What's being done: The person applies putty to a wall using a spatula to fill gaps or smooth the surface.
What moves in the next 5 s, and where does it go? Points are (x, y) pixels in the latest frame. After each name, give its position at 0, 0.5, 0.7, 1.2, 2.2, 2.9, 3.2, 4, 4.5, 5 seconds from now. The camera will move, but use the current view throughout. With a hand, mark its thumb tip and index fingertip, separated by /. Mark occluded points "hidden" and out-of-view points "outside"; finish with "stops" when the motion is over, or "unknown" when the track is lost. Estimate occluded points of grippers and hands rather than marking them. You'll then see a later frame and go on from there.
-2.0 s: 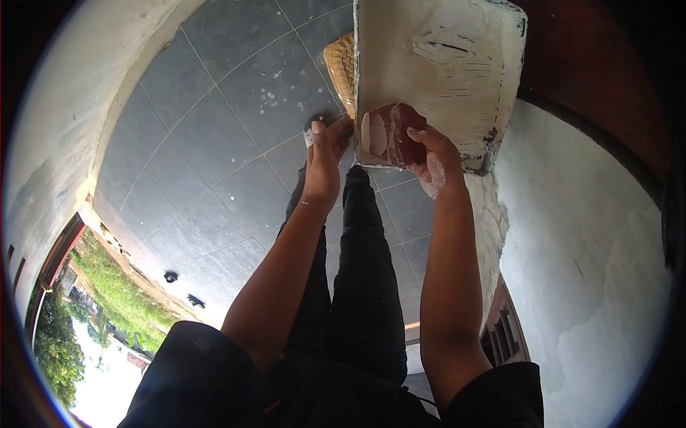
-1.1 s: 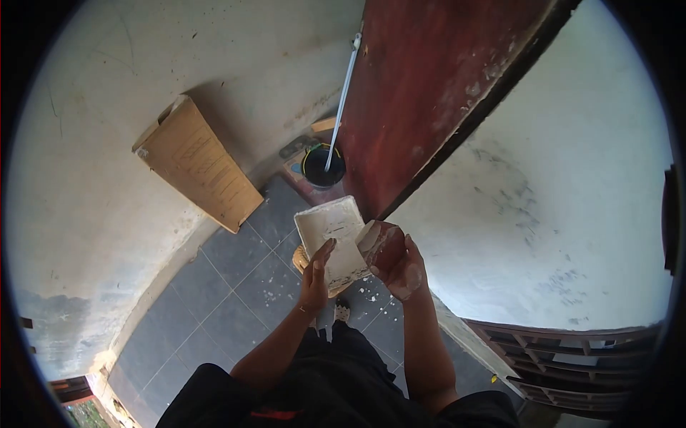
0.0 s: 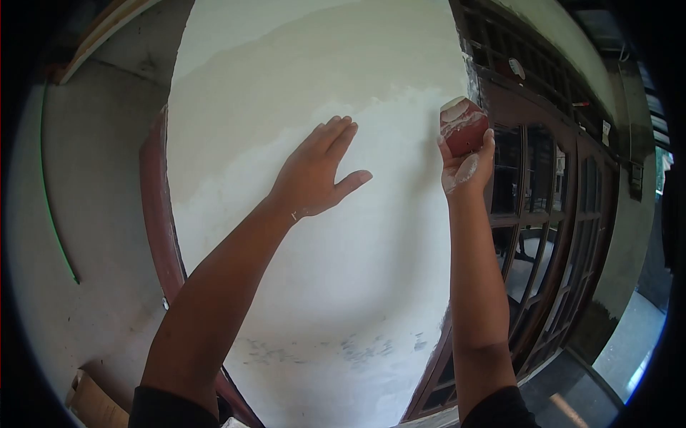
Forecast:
red plastic putty spatula: (463, 125) (481, 87) (462, 80) (456, 107) (453, 115) (454, 104) (450, 115) stops
left hand: (361, 172)/(348, 126) (384, 170)/(382, 125) stops
right hand: (488, 132)/(471, 124) (495, 91)/(490, 86) (463, 93)/(468, 86) (448, 120)/(464, 104) (446, 128)/(461, 112) (445, 119)/(460, 102) (443, 128)/(457, 111) stops

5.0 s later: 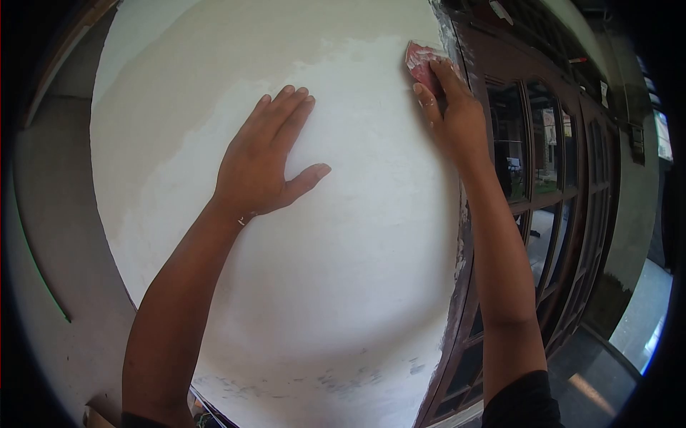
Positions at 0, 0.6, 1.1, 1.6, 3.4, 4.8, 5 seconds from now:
red plastic putty spatula: (426, 66) (430, 70) (448, 41) (464, 44) (469, 47) (468, 48) (449, 46)
right hand: (419, 86)/(437, 62) (425, 93)/(440, 69) (465, 37)/(463, 42) (475, 37)/(476, 40) (483, 42)/(481, 47) (481, 42)/(480, 52) (473, 41)/(472, 48)

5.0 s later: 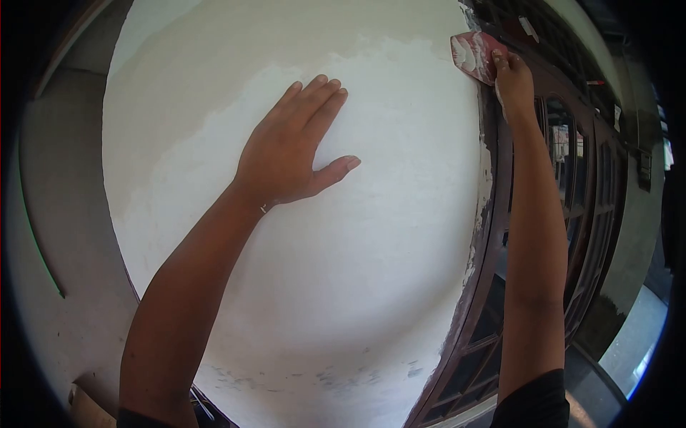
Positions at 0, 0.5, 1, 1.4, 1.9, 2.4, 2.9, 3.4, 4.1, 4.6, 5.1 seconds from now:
red plastic putty spatula: (478, 57) (468, 43) (482, 39) (480, 37) (478, 30) (452, 43) (463, 33) (472, 26) (489, 56) (474, 127) outside
left hand: (346, 153)/(342, 92) (346, 154)/(342, 92) (347, 153)/(341, 90) (346, 153)/(341, 92) (346, 152)/(340, 91) (347, 152)/(341, 92) (346, 152)/(340, 92) (346, 153)/(340, 92) (347, 152)/(338, 92) (345, 152)/(336, 93) outside/(212, 410)
right hand: (502, 54)/(499, 61) (488, 38)/(490, 43) (494, 34)/(496, 45) (491, 30)/(495, 40) (491, 27)/(488, 34) (478, 38)/(481, 43) (474, 22)/(481, 33) (482, 21)/(485, 31) (502, 51)/(500, 62) (502, 136)/(493, 141) outside/(309, 425)

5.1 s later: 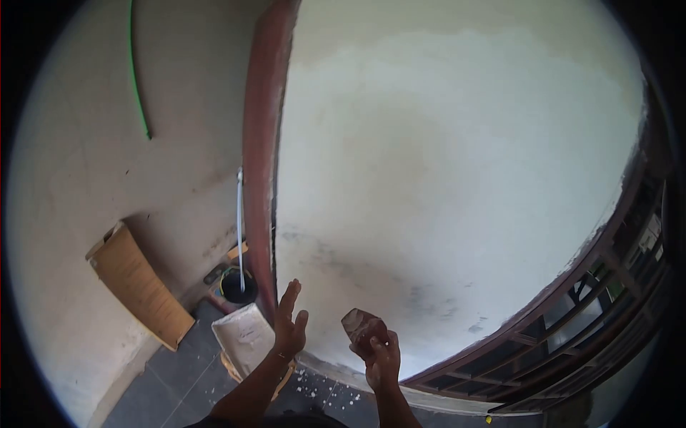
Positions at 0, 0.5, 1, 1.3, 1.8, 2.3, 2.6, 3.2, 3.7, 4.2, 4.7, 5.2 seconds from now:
red plastic putty spatula: (363, 330) (261, 358) (253, 362) (250, 367) (249, 367) (247, 365) (249, 364) (250, 352) (258, 292) (538, 137) (627, 103) (608, 114)
left hand: (312, 314)/(300, 284) (180, 365)/(178, 357) (201, 372)/(204, 374) (219, 372)/(226, 376) (223, 368)/(236, 372) (224, 367)/(238, 371) (224, 367)/(238, 371) (214, 367)/(226, 370) (212, 318)/(225, 315) (321, 179)/(325, 115) (528, 129)/(541, 76) (522, 132)/(541, 81)
right hand: (376, 338)/(380, 332) (264, 362)/(268, 353) (255, 360)/(259, 359) (253, 367)/(257, 366) (251, 366)/(254, 366) (249, 363)/(252, 362) (251, 361)/(252, 361) (254, 351)/(252, 349) (281, 289)/(266, 284) (568, 175)/(549, 145) (624, 110)/(629, 113) (593, 118)/(612, 116)

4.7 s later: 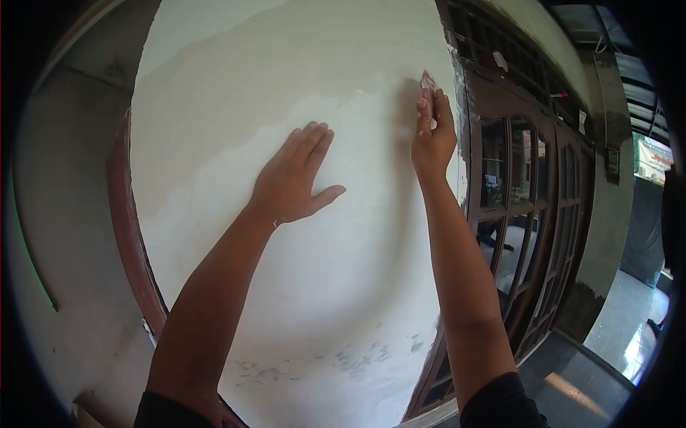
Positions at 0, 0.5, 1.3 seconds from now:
red plastic putty spatula: (430, 90) (415, 113) (414, 94)
right hand: (426, 100)/(437, 95) (402, 128)/(420, 111) (401, 112)/(417, 94)

